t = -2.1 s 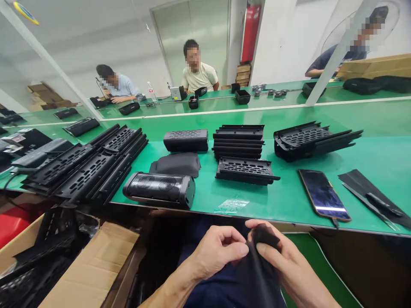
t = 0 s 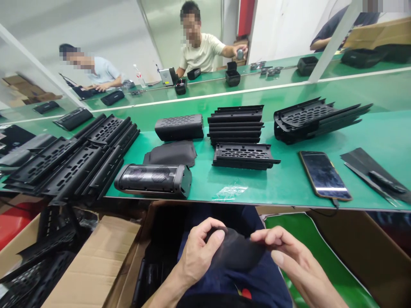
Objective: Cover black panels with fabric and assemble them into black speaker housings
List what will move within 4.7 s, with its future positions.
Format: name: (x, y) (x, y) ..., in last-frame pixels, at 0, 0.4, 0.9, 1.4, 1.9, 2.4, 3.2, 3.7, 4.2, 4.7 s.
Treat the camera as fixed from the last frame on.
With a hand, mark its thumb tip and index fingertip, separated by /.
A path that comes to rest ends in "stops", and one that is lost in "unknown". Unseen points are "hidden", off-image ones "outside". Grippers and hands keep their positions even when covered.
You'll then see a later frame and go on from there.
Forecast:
black mesh fabric sheet: (236, 250) (236, 252) (234, 255) (239, 247) (243, 243) (255, 169) (248, 152) (268, 176) (239, 264) (235, 278)
black slotted curved panel: (244, 156) (244, 156) (244, 156) (244, 156) (244, 156) (244, 156) (247, 156) (268, 178) (240, 265) (237, 279)
left hand: (223, 230)/(225, 233) (232, 238)/(236, 244) (230, 231)/(232, 237) (218, 213)/(220, 218) (218, 214)/(221, 214) (231, 156)/(231, 161) (224, 150)/(224, 154) (226, 160)/(214, 149) (210, 240)/(213, 238) (206, 248)/(210, 246)
right hand: (272, 244)/(266, 243) (247, 242)/(244, 250) (247, 239)/(247, 250) (258, 248)/(257, 253) (265, 234)/(258, 230) (276, 157)/(285, 170) (265, 147)/(272, 151) (305, 153)/(304, 157) (265, 245)/(263, 238) (259, 254)/(260, 248)

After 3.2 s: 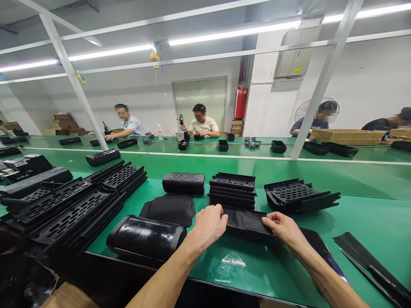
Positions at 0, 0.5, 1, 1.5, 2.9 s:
black mesh fabric sheet: (244, 221) (265, 256) outside outside outside
black slotted curved panel: (244, 224) (265, 257) outside outside outside
left hand: (222, 216)/(222, 219) (223, 231)/(214, 216) outside outside outside
right hand: (260, 218)/(267, 223) (292, 237)/(294, 239) outside outside outside

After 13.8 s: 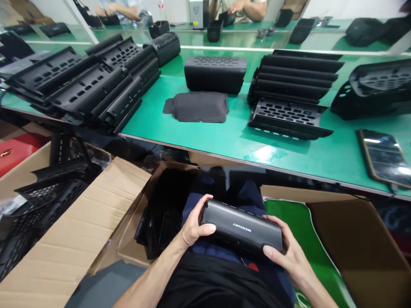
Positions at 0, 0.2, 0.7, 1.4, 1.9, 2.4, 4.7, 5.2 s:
black slotted curved panel: (239, 246) (238, 239) (247, 247) (257, 235) (258, 229) (258, 224) hidden hidden
black speaker housing: (242, 229) (241, 225) (250, 231) (258, 231) (258, 230) (258, 224) hidden hidden
left hand: (214, 229)/(212, 198) (212, 222)/(211, 197) (220, 225)/(217, 202) (231, 219)/(226, 199) (230, 214)/(226, 197) (229, 217)/(224, 193) unknown
right hand: (266, 243)/(267, 219) (268, 237)/(268, 214) (271, 243)/(277, 223) (287, 228)/(281, 218) (287, 229)/(282, 216) (288, 235)/(281, 216) unknown

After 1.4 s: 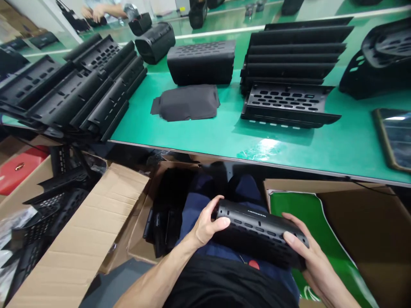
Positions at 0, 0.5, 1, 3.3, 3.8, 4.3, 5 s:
black slotted curved panel: (257, 237) (259, 229) (259, 224) hidden hidden hidden hidden
black mesh fabric sheet: (187, 103) (187, 103) (187, 103) (187, 103) (187, 103) (184, 104) (232, 110)

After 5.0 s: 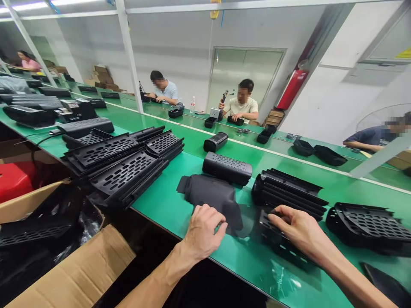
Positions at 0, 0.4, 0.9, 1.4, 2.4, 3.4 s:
black mesh fabric sheet: (252, 224) (287, 232) (289, 231) (310, 227) outside outside
black slotted curved panel: (286, 240) (286, 240) (290, 235) (315, 231) outside outside
left hand: (223, 224)/(223, 226) (245, 210)/(246, 215) (263, 215)/(260, 218) (284, 203)/(269, 208) outside outside
right hand: (269, 214)/(273, 221) (312, 236)/(321, 244) (318, 235)/(321, 236) (358, 227)/(353, 228) outside outside

